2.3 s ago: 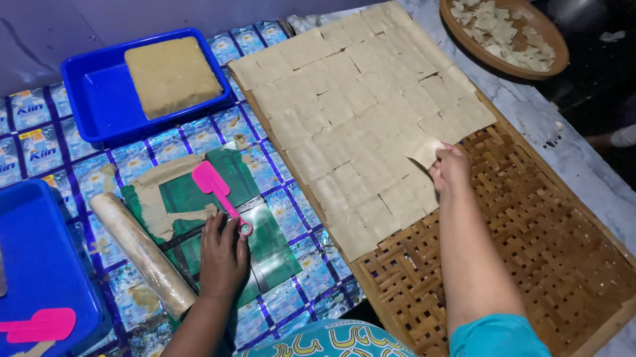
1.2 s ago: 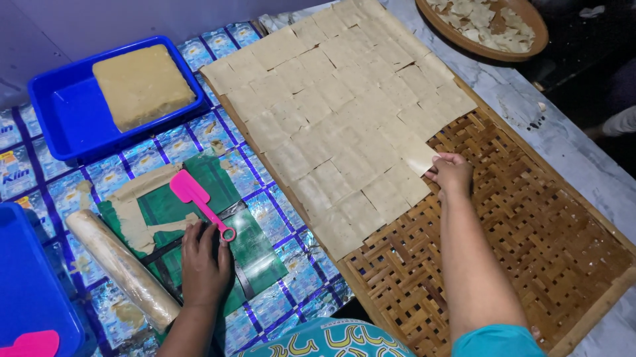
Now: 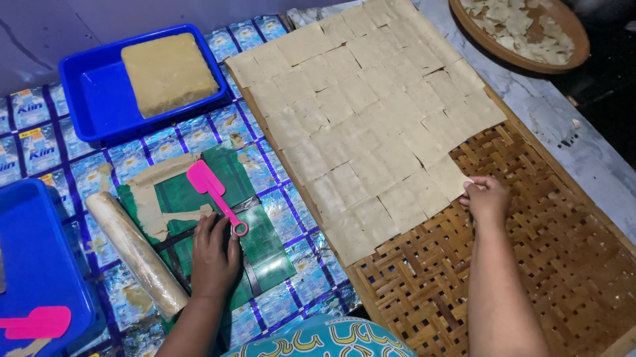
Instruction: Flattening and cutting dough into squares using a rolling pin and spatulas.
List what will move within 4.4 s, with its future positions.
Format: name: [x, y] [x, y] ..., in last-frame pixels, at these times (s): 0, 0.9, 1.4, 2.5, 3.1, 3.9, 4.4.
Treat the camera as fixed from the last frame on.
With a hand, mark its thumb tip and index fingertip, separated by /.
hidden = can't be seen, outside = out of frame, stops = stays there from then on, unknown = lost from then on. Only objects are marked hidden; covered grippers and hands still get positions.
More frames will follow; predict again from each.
pink plastic spatula: [215, 193] [215, 193] [200, 189] [158, 174] [196, 149] [207, 132] [207, 132]
ragged sheet of dough trimmings: [150, 196] [150, 196] [150, 196] [145, 178] [153, 169] [163, 162] [164, 174]
left hand: [235, 238]/[225, 220] [227, 240]/[227, 216] [168, 263]/[155, 240] [154, 261]/[134, 237] [166, 215]/[146, 183] [164, 186]/[155, 159] [150, 206]/[152, 184]
right hand: [469, 188]/[471, 183] [282, 222]/[280, 214] [260, 200]/[248, 190] [220, 189]/[203, 178] [255, 164]/[248, 159] [198, 160]/[193, 153] [211, 179]/[203, 172]

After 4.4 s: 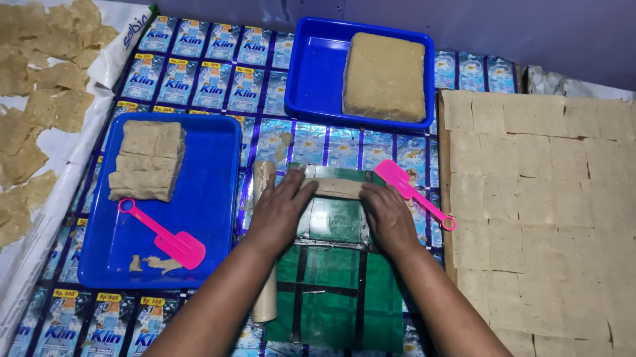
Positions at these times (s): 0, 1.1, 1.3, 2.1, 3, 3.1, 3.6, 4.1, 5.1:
wooden rolling pin: [264, 241] [341, 183] [341, 182] [340, 183] [336, 183] [331, 176] [341, 165] [339, 181] [331, 189]
left hand: [302, 203]/[315, 183] [326, 168]/[304, 168] [319, 165]/[305, 171] [309, 160]/[303, 164] [322, 176]/[320, 167] [313, 201]/[318, 185] [283, 197]/[297, 182] [308, 158]/[303, 161] [299, 175]/[292, 155]
right hand: [364, 204]/[360, 194] [378, 171]/[383, 177] [366, 165]/[374, 167] [364, 153]/[371, 165] [374, 161]/[379, 179] [376, 148]/[380, 175] [368, 191]/[373, 165] [361, 163]/[372, 171] [358, 174]/[358, 153]

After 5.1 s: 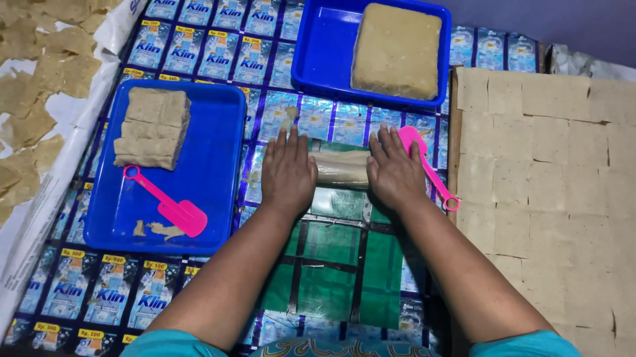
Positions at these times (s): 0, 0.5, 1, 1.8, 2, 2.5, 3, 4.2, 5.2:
wooden rolling pin: [343, 174] [346, 173] [347, 175] [349, 169] [346, 170] [339, 192] [354, 172] [352, 181] [350, 181]
left hand: [312, 158]/[304, 137] [314, 151]/[312, 128] [318, 156]/[318, 134] [321, 139]/[318, 119] [322, 145]/[319, 125] [309, 201]/[308, 177] [326, 145]/[316, 153] [315, 153]/[317, 132] [320, 152]/[316, 132]
right hand: [371, 158]/[372, 137] [375, 146]/[377, 121] [372, 159]/[382, 139] [375, 136]/[384, 109] [370, 142]/[378, 119] [367, 210]/[367, 177] [371, 146]/[381, 154] [367, 160]/[374, 131] [364, 154]/[373, 130]

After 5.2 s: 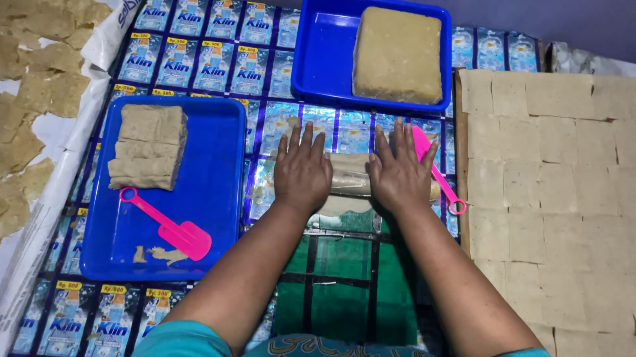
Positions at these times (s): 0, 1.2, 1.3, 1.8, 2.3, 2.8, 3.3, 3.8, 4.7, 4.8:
wooden rolling pin: [358, 183] [350, 238] [348, 253] [349, 285] [347, 283] [346, 281] [346, 287] [354, 197] [360, 188] [359, 193]
small scrap of dough: [393, 167] [393, 167] [393, 167] [385, 161] [383, 158] [419, 152] [372, 202] hidden hidden hidden
left hand: [326, 156]/[321, 135] [321, 228]/[316, 217] [322, 234]/[316, 229] [317, 245]/[316, 246] [315, 243]/[315, 244] [316, 243]/[315, 243] [331, 271]/[320, 245] [335, 203]/[337, 172] [334, 167]/[330, 145] [331, 180]/[326, 157]
right hand: [372, 156]/[378, 130] [377, 231]/[374, 212] [398, 198]/[401, 177] [384, 167]/[390, 163] [384, 166]/[384, 150] [404, 157]/[421, 148] [371, 207]/[399, 188] [377, 226]/[384, 190] [373, 170]/[389, 147] [373, 180]/[392, 155]

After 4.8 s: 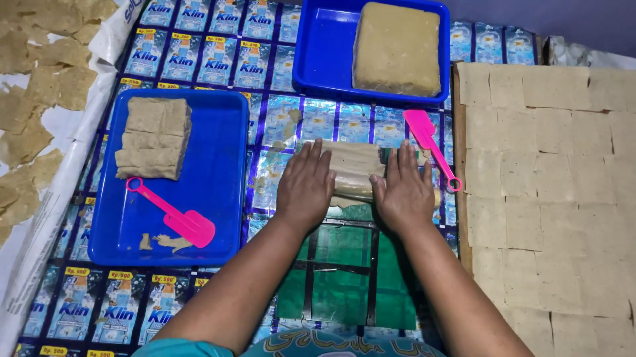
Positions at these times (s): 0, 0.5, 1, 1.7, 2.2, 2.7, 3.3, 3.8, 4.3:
pink plastic spatula: [431, 146] [431, 146] [431, 146] [431, 146] [431, 146] [424, 136] [400, 210] [373, 254] [370, 217]
wooden rolling pin: [360, 187] [359, 197] [361, 161] [359, 205] [362, 159] [360, 185] [287, 166] stops
left hand: [333, 174]/[328, 152] [332, 195]/[325, 167] [334, 116]/[326, 91] [322, 221]/[318, 190] [335, 123]/[328, 104] [331, 195]/[331, 167] [286, 213]/[266, 187] [284, 219]/[281, 194] [285, 218]/[282, 193]
right hand: [374, 175]/[392, 151] [372, 192]/[393, 163] [381, 115]/[391, 91] [366, 216]/[381, 184] [369, 126]/[381, 100] [422, 146]/[437, 144] [400, 202]/[411, 202] [376, 247]/[384, 242] [377, 211]/[384, 208]

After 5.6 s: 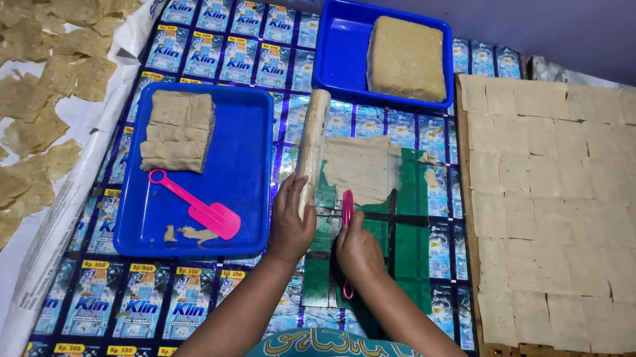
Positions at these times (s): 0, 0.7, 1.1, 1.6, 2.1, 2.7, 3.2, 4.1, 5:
pink plastic spatula: [347, 226] [347, 183] [352, 157] [456, 165] [441, 157] [395, 148] [420, 158] [427, 187] [435, 234]
right hand: [345, 229]/[352, 222] [345, 185]/[352, 183] [351, 157]/[357, 155] [446, 169]/[447, 168] [433, 162]/[432, 164] [384, 155]/[386, 156] [410, 162]/[410, 164] [419, 192]/[420, 193] [428, 236]/[419, 219]

